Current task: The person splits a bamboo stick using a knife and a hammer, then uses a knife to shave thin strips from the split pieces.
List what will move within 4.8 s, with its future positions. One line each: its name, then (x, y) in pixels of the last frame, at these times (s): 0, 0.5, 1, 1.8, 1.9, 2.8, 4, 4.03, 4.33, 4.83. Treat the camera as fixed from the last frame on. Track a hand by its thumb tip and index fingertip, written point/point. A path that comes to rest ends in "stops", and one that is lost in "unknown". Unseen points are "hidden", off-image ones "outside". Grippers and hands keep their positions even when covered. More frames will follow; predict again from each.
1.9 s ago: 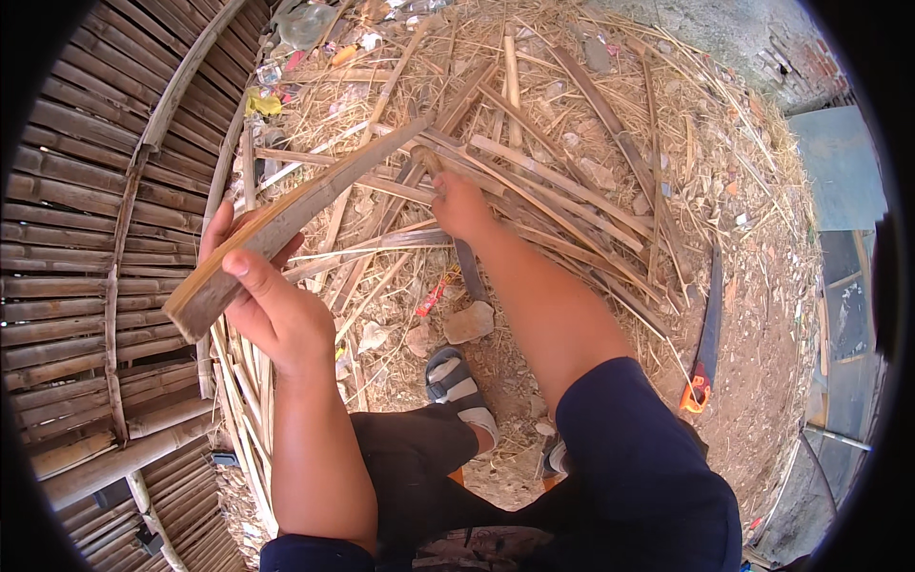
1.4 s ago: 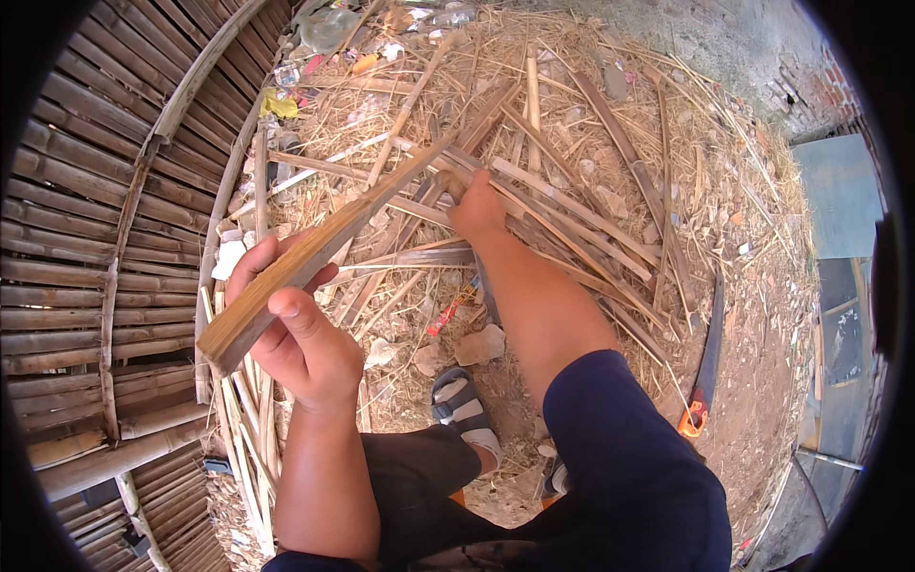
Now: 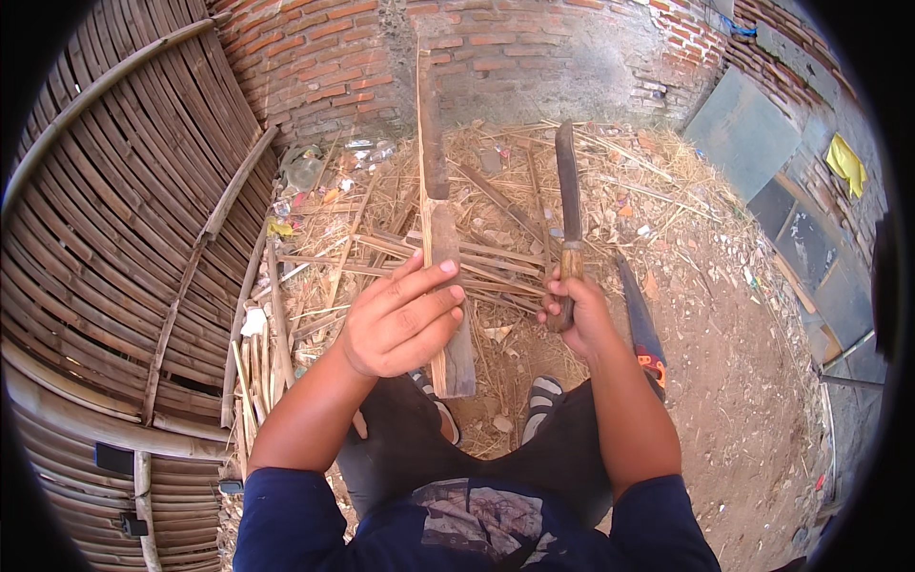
split bamboo stick: (437, 200) (535, 257) (508, 236) (353, 260) (350, 260) (326, 262) (336, 268) stops
wooden-handled machete: (570, 214) (612, 219) (562, 235) (461, 224) (447, 226) (357, 231) (385, 267) (385, 263) (384, 263) (389, 251)
left hand: (450, 313)/(453, 311) (524, 370)/(534, 369) (431, 112)/(446, 137) (290, 217)/(317, 217) (299, 220)/(318, 222) (217, 244)/(269, 244) (239, 234)/(277, 246) (240, 233)/(278, 245) (247, 229)/(285, 242) (236, 236)/(284, 241)
right hand: (553, 281)/(551, 274) (534, 269)/(543, 264) (519, 320)/(531, 280) (521, 294)/(529, 286) (515, 294)/(528, 290) (434, 300)/(442, 304) (430, 326)/(445, 326) (430, 322)/(444, 322) (419, 331)/(434, 325) (419, 329)/(434, 319)

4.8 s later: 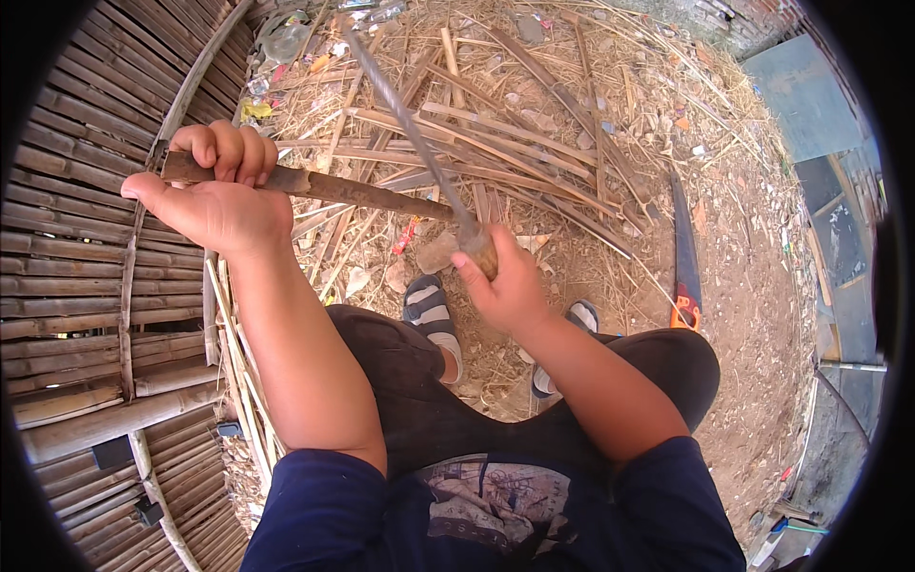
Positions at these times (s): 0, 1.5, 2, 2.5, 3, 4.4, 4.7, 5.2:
split bamboo stick: (329, 187) (331, 187) (337, 181) (338, 181) (345, 178) hidden (335, 179) (336, 182)
wooden-handled machete: (440, 177) (459, 184) (462, 209) (464, 215) (476, 225) (421, 212) (465, 221) (468, 228)
left hand: (121, 185)/(213, 158) (116, 192)/(215, 148) (121, 178)/(218, 147) (119, 189)/(219, 149) (122, 174)/(225, 143) unknown
right hand: (458, 267)/(477, 247) (467, 245)/(486, 239) (473, 256)/(490, 255) (480, 251)/(494, 256) (488, 257)/(501, 264) (460, 266)/(476, 266) (477, 258)/(492, 264) (484, 265)/(495, 282)

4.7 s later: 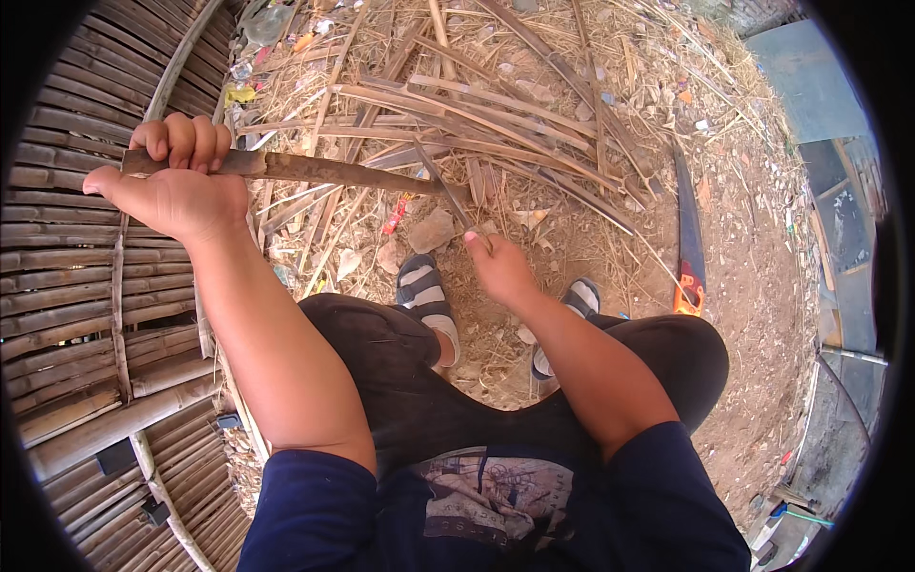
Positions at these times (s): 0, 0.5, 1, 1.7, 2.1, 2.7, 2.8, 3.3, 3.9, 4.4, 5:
split bamboo stick: (296, 167) (298, 170) (320, 162) (306, 166) (305, 166) (299, 168) (297, 167) (299, 170) (279, 177) (286, 171) (268, 179)
wooden-handled machete: (452, 199) (456, 206) (456, 207) (454, 194) (460, 218) (455, 216) (459, 212) (475, 146) (452, 163) (441, 165) (428, 159)
left hand: (78, 189)/(167, 146) (76, 188)/(166, 148) (68, 173)/(185, 132) (73, 193)/(175, 139) (81, 191)/(174, 136) (85, 195)/(166, 145) (83, 195)/(165, 148) (47, 213)/(119, 186) (29, 206)/(105, 186) (42, 218)/(146, 147) (68, 219)/(138, 169)
right hand: (466, 238)/(483, 243) (474, 244)/(487, 261) (471, 242)/(486, 245) (467, 230)/(478, 247) (476, 255)/(490, 262) (471, 253)/(489, 260) (476, 244)/(484, 260) (495, 180)/(492, 209) (464, 227)/(478, 227) (462, 220)/(476, 237) (447, 221)/(460, 230)

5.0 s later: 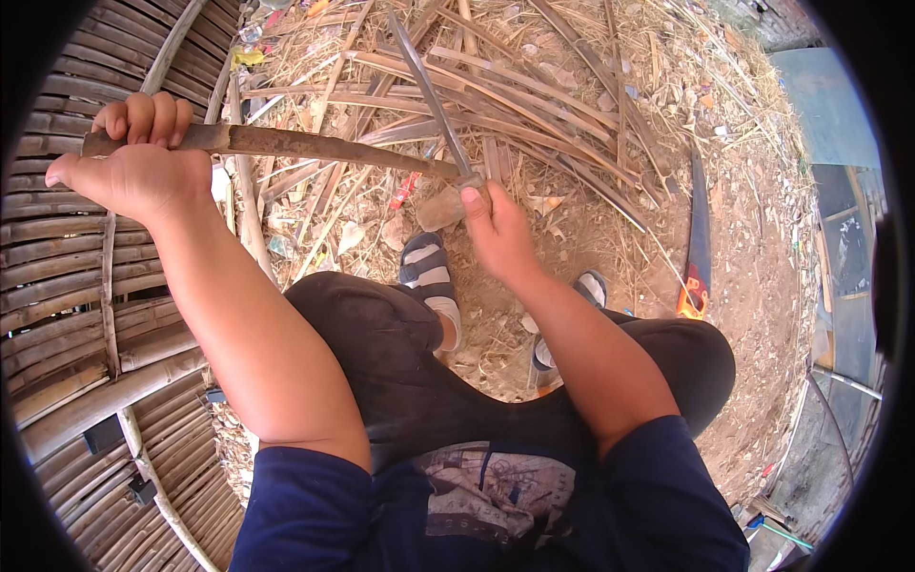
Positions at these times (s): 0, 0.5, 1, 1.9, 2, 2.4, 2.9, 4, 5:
split bamboo stick: (272, 142) (269, 146) (272, 146) (277, 140) (278, 143) (281, 139) (273, 146) (272, 137) (326, 126)
wooden-handled machete: (448, 133) (452, 157) (458, 195) (442, 138) (428, 178) (426, 168) (473, 209) (517, 156) (539, 98)
left hand: (46, 189)/(123, 129) (57, 182)/(128, 130) (66, 175)/(134, 133) (67, 161)/(138, 124) (67, 161)/(139, 125) (63, 169)/(137, 123) (59, 183)/(131, 135) unknown
right hand: (464, 201)/(475, 211) (469, 201)/(477, 221) (475, 227)/(486, 246) (459, 205)/(471, 216) (459, 227)/(476, 234) (450, 220)/(469, 220) (483, 227)/(489, 250) (532, 202)/(553, 211) (560, 161)/(570, 180)

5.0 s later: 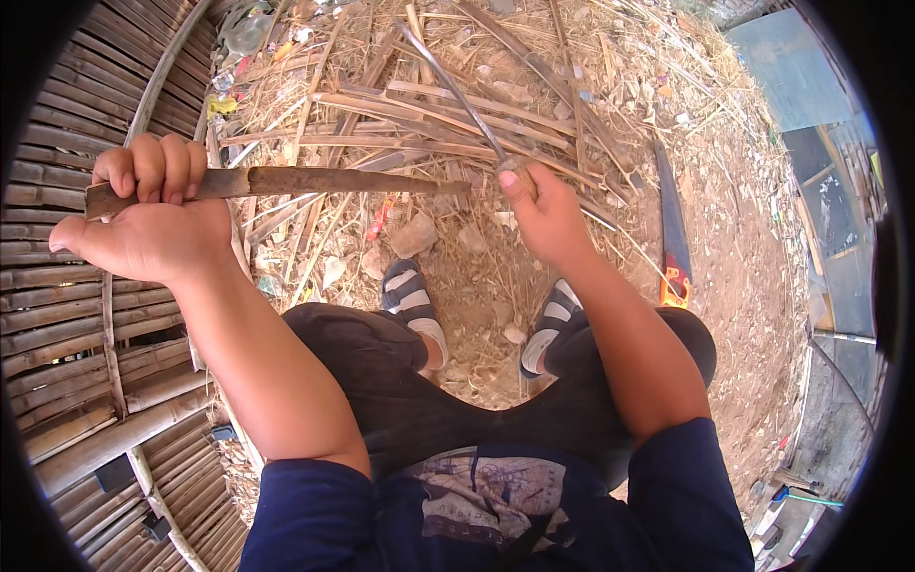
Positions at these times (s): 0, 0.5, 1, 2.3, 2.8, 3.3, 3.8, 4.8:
split bamboo stick: (283, 180) (279, 180) (278, 181) (335, 168) (332, 155) (329, 164) (323, 166) (300, 170)
wooden-handled machete: (478, 122) (476, 199) (457, 206) (486, 229) (506, 188) (499, 152) (496, 235) (405, 185)
left hand: (47, 228)/(128, 186) (125, 127)/(133, 181) (122, 130)/(134, 186) (144, 97)/(163, 184) (81, 125)/(120, 204) (125, 72)/(145, 167) (155, 82)/(168, 159) (80, 154)/(133, 200)
right hand: (502, 177)/(519, 193) (487, 229)/(501, 236) (471, 244)/(488, 249) (496, 250)/(507, 264) (517, 208)/(522, 237) (510, 196)/(511, 218) (501, 251)/(504, 275) (432, 236)/(443, 233)

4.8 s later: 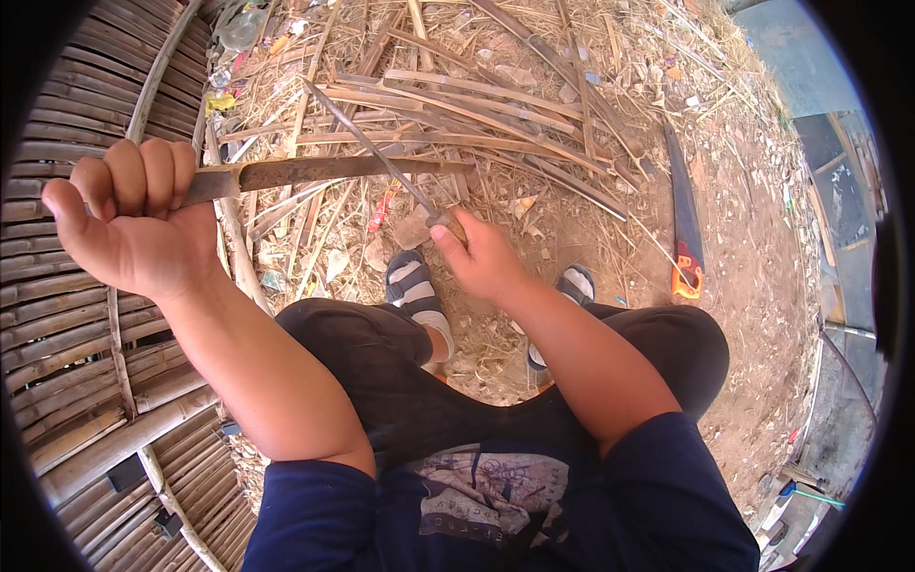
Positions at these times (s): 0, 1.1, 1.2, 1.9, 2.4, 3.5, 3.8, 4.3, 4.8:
split bamboo stick: (277, 173) (271, 166) (272, 167) (273, 167) (261, 171) (260, 182) (279, 178) (280, 165) (272, 171)
wooden-handled machete: (400, 177) (472, 182) (476, 184) (437, 156) (361, 179) (414, 122) (423, 178) (400, 173) (434, 185)
left hand: (54, 185)/(113, 219) (57, 173)/(125, 207) (56, 173)/(123, 207) (57, 168)/(121, 204) (61, 171)/(117, 213) (49, 146)/(128, 144) (35, 162)/(126, 159) (60, 146)/(117, 169) (66, 144)/(115, 170)
right hand: (429, 231)/(442, 227) (490, 213)/(505, 226) (489, 209)/(502, 223) (453, 206)/(472, 211) (404, 240)/(429, 235) (467, 239)/(493, 238) (458, 247)/(487, 248) (444, 257)/(471, 248) (462, 246)/(490, 247)

